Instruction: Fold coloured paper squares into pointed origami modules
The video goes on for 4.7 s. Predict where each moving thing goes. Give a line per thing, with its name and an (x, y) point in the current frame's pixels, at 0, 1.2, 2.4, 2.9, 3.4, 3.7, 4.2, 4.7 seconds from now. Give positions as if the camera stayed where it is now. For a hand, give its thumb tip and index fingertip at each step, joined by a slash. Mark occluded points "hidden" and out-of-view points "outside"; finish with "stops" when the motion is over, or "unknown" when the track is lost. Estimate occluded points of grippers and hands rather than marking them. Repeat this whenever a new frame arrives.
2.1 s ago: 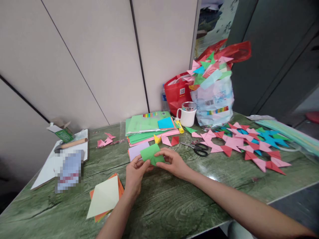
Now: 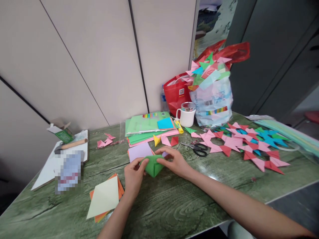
left hand: (149, 160)/(149, 162) (146, 157)/(155, 166) (154, 163)/(151, 166) (154, 166)/(154, 160) (155, 166)/(156, 165) (155, 164)/(154, 161) (153, 163)/(152, 159) (154, 164)/(154, 163)
right hand: (157, 161)/(155, 155) (156, 170)/(150, 164) (154, 171)/(151, 166) (156, 163)/(155, 161) (156, 161)/(156, 162) (156, 167)/(152, 156) (156, 164)/(153, 159) (158, 162)/(154, 162)

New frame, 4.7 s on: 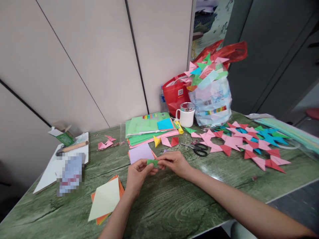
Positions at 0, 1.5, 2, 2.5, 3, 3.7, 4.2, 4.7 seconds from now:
green paper square: (152, 163) (153, 166) (157, 168) (153, 171) (156, 146) (158, 151) stops
left hand: (155, 165)/(154, 164) (156, 166)/(154, 168) (157, 167)/(156, 172) (153, 164)/(150, 173) (143, 159)/(141, 155) (142, 161)/(144, 159) (142, 161)/(143, 160) (141, 159)/(140, 157)
right hand: (158, 163)/(155, 163) (156, 168)/(158, 168) (156, 174)/(163, 175) (157, 171)/(161, 174) (159, 154)/(157, 160) (160, 167)/(156, 165) (160, 165)/(153, 160) (160, 167)/(153, 163)

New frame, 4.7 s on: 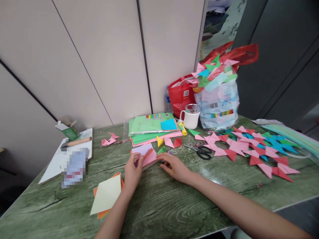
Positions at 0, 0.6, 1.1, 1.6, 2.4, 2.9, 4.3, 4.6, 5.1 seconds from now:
orange paper square: (148, 153) (146, 154) (149, 158) (163, 123) (142, 156) (146, 160) (148, 162) stops
left hand: (144, 157)/(142, 156) (143, 159)/(137, 154) (144, 159)/(139, 155) (146, 159)/(143, 156) (153, 166)/(131, 145) (149, 159)/(142, 147) (142, 154)/(139, 147) stops
right hand: (162, 166)/(155, 162) (161, 166)/(156, 157) (157, 164)/(151, 156) (175, 135)/(173, 124) (157, 164)/(156, 165) (158, 165)/(157, 165) (158, 163)/(156, 160) stops

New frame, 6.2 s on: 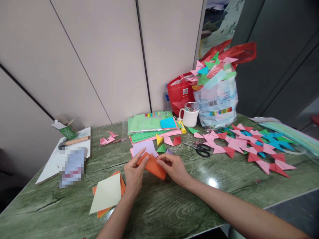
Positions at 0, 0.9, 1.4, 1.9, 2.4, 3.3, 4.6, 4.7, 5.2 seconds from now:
orange paper square: (153, 165) (155, 159) (156, 159) (156, 161) (156, 162) (156, 159) (154, 156) stops
left hand: (148, 158)/(144, 149) (157, 161)/(156, 158) (156, 160)/(154, 164) (151, 158)/(152, 153) (147, 156)/(147, 156) (162, 164)/(162, 169) (151, 157)/(153, 161) stops
right hand: (157, 161)/(156, 163) (161, 155)/(160, 158) (161, 155)/(161, 157) (160, 156)/(160, 159) (159, 158)/(159, 161) (161, 155)/(161, 158) (157, 165)/(159, 155) (156, 165)/(159, 155) (156, 163)/(161, 153)

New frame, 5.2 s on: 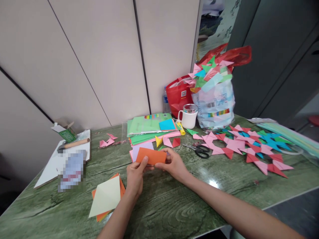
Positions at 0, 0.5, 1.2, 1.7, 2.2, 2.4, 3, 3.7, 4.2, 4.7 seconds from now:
left hand: (149, 158)/(150, 162) (147, 157)/(148, 162) (147, 157)/(149, 162) (157, 162)/(153, 152) (154, 161)/(154, 157) (154, 161)/(153, 157) (151, 161)/(151, 157) (146, 156)/(152, 153) (153, 163)/(154, 159) (154, 163)/(152, 159)
right hand: (156, 165)/(160, 155) (156, 164)/(158, 155) (160, 158)/(160, 154) (159, 163)/(156, 158) (157, 165)/(155, 156) (160, 160)/(157, 153) (164, 154)/(160, 155) (157, 166)/(156, 162) (158, 165)/(158, 160) (160, 158)/(163, 157)

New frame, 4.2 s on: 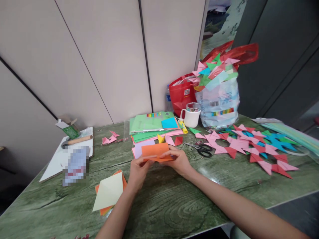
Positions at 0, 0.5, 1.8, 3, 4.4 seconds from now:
orange paper square: (156, 153) (156, 155) (159, 160) stops
right hand: (160, 162)/(160, 158) (162, 155)/(165, 155) (162, 157)/(161, 153) (162, 156)/(160, 154) (163, 154)/(163, 154)

